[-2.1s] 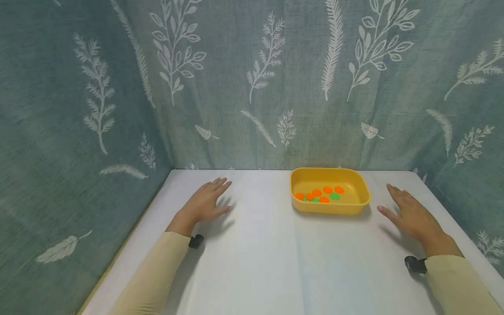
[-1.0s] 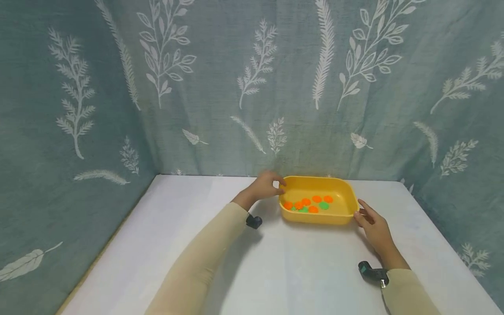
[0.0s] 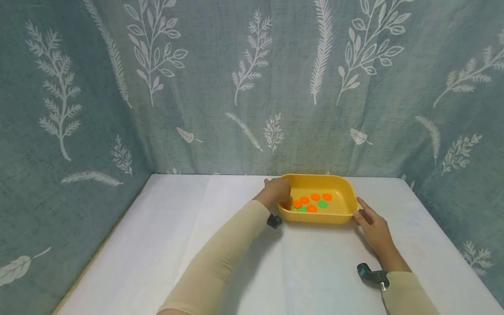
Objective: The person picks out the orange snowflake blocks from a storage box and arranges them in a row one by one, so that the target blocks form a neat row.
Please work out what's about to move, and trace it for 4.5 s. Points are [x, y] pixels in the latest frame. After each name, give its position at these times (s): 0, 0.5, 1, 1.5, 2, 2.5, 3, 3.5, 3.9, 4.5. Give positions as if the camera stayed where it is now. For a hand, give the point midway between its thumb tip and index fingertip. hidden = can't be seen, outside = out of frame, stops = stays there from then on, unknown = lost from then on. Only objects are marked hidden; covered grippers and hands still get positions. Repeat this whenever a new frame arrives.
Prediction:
orange snowflake block: [288, 203] [291, 202] [286, 190] [269, 185] [259, 190] [259, 196] stops
left hand: [279, 202] [284, 199] [280, 186] [262, 182] [251, 189] [250, 194] [250, 196] [255, 191] [276, 182] [294, 196]

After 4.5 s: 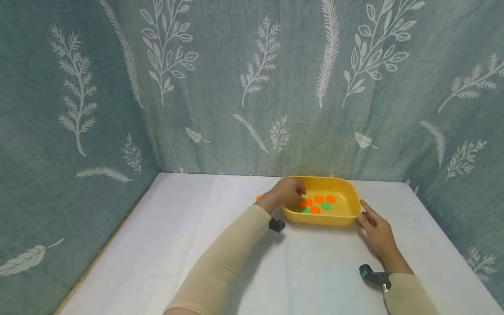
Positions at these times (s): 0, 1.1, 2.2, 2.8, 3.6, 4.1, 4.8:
orange snowflake block: [301, 206] [303, 205] [280, 186] [256, 194] [250, 197] stops
left hand: [298, 197] [296, 203] [273, 184] [248, 191] [242, 195] [240, 195] [271, 183]

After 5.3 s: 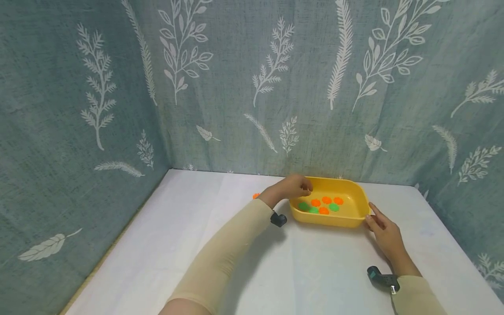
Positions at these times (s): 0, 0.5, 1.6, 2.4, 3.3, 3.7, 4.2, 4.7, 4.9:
orange snowflake block: [324, 211] [324, 211] [324, 210] [296, 186] [258, 192] [249, 197] stops
left hand: [304, 192] [317, 202] [319, 203] [292, 187] [254, 192] [244, 194] [241, 195] [241, 195] [243, 191]

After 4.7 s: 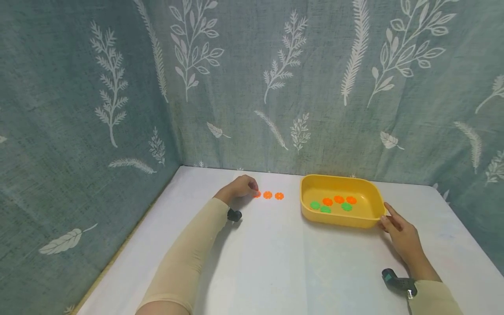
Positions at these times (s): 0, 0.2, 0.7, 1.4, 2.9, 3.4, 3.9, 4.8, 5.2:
left hand: [251, 193] [253, 188] [286, 180] [309, 204] [326, 207] [334, 214] [334, 209] [352, 215] [354, 218]

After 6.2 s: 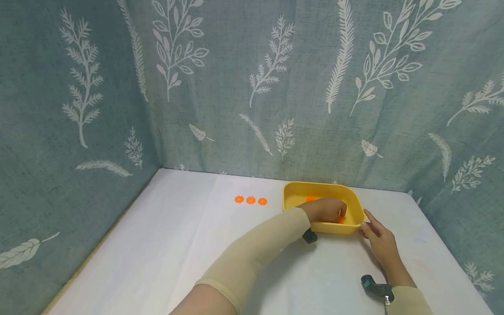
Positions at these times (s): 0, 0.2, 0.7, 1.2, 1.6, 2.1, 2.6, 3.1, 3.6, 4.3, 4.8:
orange snowflake block: [341, 220] [341, 219] [315, 194] [292, 190] [280, 189] [256, 191] [239, 193] [227, 196] stops
left hand: [333, 219] [333, 217] [310, 195] [286, 191] [275, 190] [251, 188] [231, 190] [219, 195] [219, 196] [282, 200] [286, 212]

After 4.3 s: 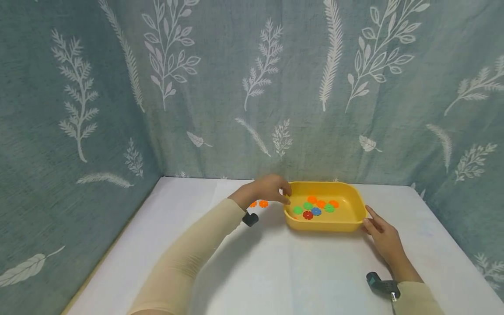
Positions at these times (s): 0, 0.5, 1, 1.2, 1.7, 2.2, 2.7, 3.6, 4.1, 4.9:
orange snowflake block: hidden hidden [303, 216] [304, 216] [308, 210] [302, 201] [280, 196] [223, 201] [214, 201] [213, 203]
left hand: [283, 201] [288, 213] [292, 214] [295, 215] [298, 207] [294, 198] [273, 193] [215, 198] [206, 198] [213, 192]

